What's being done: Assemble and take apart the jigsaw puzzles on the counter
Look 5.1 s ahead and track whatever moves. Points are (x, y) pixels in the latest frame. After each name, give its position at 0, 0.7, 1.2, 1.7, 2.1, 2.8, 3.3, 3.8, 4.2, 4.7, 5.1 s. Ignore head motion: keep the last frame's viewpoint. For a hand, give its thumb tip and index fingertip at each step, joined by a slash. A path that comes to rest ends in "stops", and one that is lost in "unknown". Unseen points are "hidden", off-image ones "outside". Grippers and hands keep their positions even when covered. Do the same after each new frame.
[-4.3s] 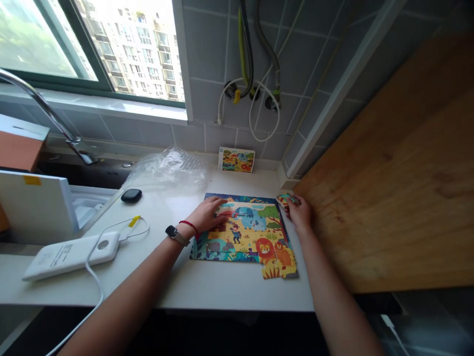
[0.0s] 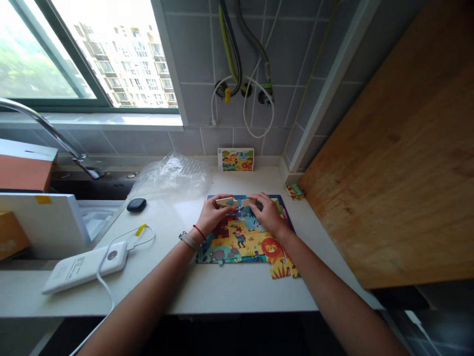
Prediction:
bunch of colorful puzzle pieces: (229, 202) (243, 200) (228, 199) (230, 199) (233, 202) (239, 205) (246, 206) stops
left hand: (237, 208)/(232, 200) (252, 204)/(245, 202) (238, 197)/(233, 189) (244, 202)/(234, 200) (236, 192)/(233, 191) (249, 205)/(246, 199) (245, 202)/(249, 202) (246, 214)/(249, 199) (241, 210)/(248, 198) (242, 207)/(244, 193) (245, 210)/(248, 192)
right hand: (251, 204)/(246, 198) (265, 198)/(254, 192) (259, 209)/(256, 197) (261, 204)/(257, 196) (243, 215)/(244, 217) (241, 215)/(242, 222) (246, 214)/(247, 213) (246, 220)/(248, 209) (248, 211)/(247, 210) (248, 211)/(247, 207) (247, 212)/(246, 213)

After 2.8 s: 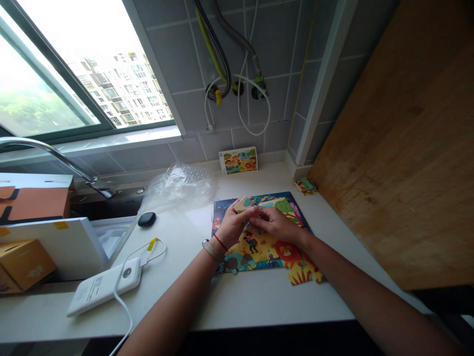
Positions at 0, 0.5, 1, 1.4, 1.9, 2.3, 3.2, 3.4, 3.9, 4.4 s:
bunch of colorful puzzle pieces: (245, 209) (253, 208) (251, 210) (252, 209) (251, 207) (252, 210) (252, 206) (254, 207) (254, 206) (252, 220)
left hand: (256, 208)/(252, 201) (251, 205)/(257, 204) (255, 217)/(256, 201) (249, 213)/(254, 200) (249, 210)/(250, 195) (253, 213)/(253, 194) (253, 212)/(255, 193) (251, 211)/(255, 203) (255, 211)/(253, 203) (257, 228)/(263, 213)
right hand: (248, 219)/(251, 226) (255, 217)/(256, 216) (255, 223)/(257, 211) (257, 213)/(255, 212) (257, 213)/(255, 209) (256, 214)/(255, 215) (257, 211)/(258, 214) (259, 209)/(261, 212) (257, 209)/(259, 212) (254, 223)/(251, 225)

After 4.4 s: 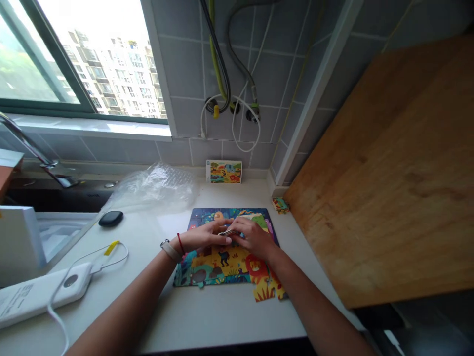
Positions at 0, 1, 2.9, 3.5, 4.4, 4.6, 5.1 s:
bunch of colorful puzzle pieces: (228, 231) (220, 223) (214, 217) (213, 216) (206, 210) (211, 212) (219, 215)
partly assembled yellow safari jigsaw: (224, 259) (227, 261) (219, 278) stops
green tree puzzle piece: (260, 222) (252, 221) (233, 221) (232, 224) (231, 210) (227, 212) (219, 216)
left hand: (232, 240)/(239, 226) (228, 225)/(230, 213) (225, 221)/(223, 210) (224, 221)/(222, 209) (212, 201)/(215, 200) (220, 207)/(221, 199) (228, 217)/(228, 203)
right hand: (229, 235)/(226, 236) (250, 223)/(255, 211) (231, 221)/(234, 211) (230, 230)/(234, 221) (231, 208)/(231, 208) (228, 209)/(227, 205) (226, 219)/(227, 211)

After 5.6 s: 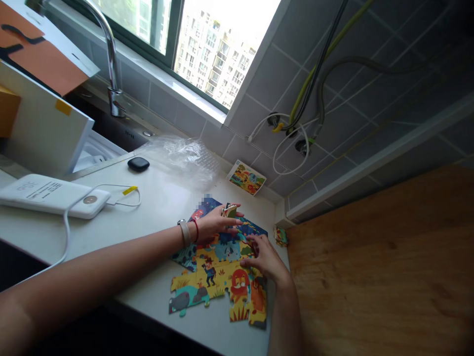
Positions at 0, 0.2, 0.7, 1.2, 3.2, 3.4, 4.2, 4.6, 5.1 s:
bunch of colorful puzzle pieces: (230, 212) (231, 212) (231, 212) (232, 217) (231, 222) stops
partly assembled yellow safari jigsaw: (210, 274) (210, 273) (212, 261) (222, 255) stops
yellow and green puzzle piece: (248, 251) (248, 248) (252, 240) (257, 235) hidden (251, 227) (248, 228) (258, 226) (243, 222)
left hand: (244, 222)/(241, 207) (243, 221)/(242, 207) (241, 220)/(242, 207) (243, 222)/(243, 213) (244, 230)/(243, 217) (244, 228)/(242, 216) (242, 232)/(244, 216) (245, 229)/(247, 214) (244, 236)/(245, 218)
right hand: (242, 263)/(246, 238) (242, 259)/(248, 240) (242, 246)/(248, 238) (256, 228)/(259, 234) unknown

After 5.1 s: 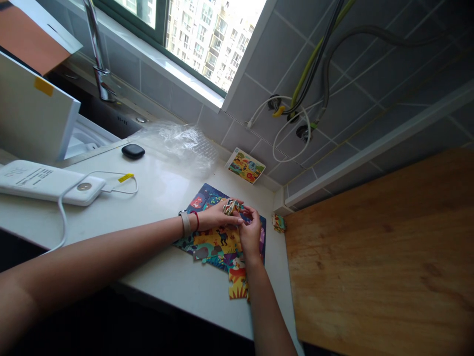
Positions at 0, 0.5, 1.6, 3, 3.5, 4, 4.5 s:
red and yellow lion mane puzzle piece: (244, 243) (244, 243) (244, 243) (244, 243) (248, 240) (251, 220) (257, 231)
left hand: (243, 222)/(244, 205) (243, 218)/(244, 202) (245, 219)/(243, 213) (237, 194)/(234, 193) (242, 207)/(237, 200) (243, 205)/(241, 205) (243, 220)/(246, 210)
right hand: (236, 212)/(244, 207) (235, 216)/(234, 206) (222, 229)/(234, 204) (237, 230)/(245, 210) (244, 246)/(249, 230) (248, 214)/(249, 212) (245, 215)/(242, 216)

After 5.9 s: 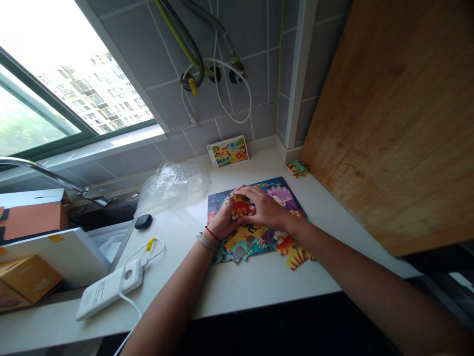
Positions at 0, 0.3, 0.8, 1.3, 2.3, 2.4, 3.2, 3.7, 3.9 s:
bunch of colorful puzzle pieces: (238, 207) (237, 205) (236, 202) (238, 203) (233, 199) (228, 199) stops
partly assembled yellow safari jigsaw: (244, 234) (244, 234) (244, 234) (244, 234) (244, 234) (244, 234) (248, 226) stops
left hand: (232, 197)/(244, 187) (238, 202)/(243, 185) (244, 204)/(242, 183) (241, 205)/(246, 186) (242, 199)/(236, 183) (237, 193)/(229, 182) (231, 189)/(228, 182) (230, 189)/(229, 183) (233, 190)/(232, 185)
right hand: (236, 222)/(232, 195) (236, 219)/(234, 197) (236, 216)/(233, 194) (232, 223)/(232, 195) (238, 218)/(235, 190) (241, 216)/(239, 194) (249, 228)/(243, 200) (253, 213)/(254, 200) (251, 204)/(251, 199)

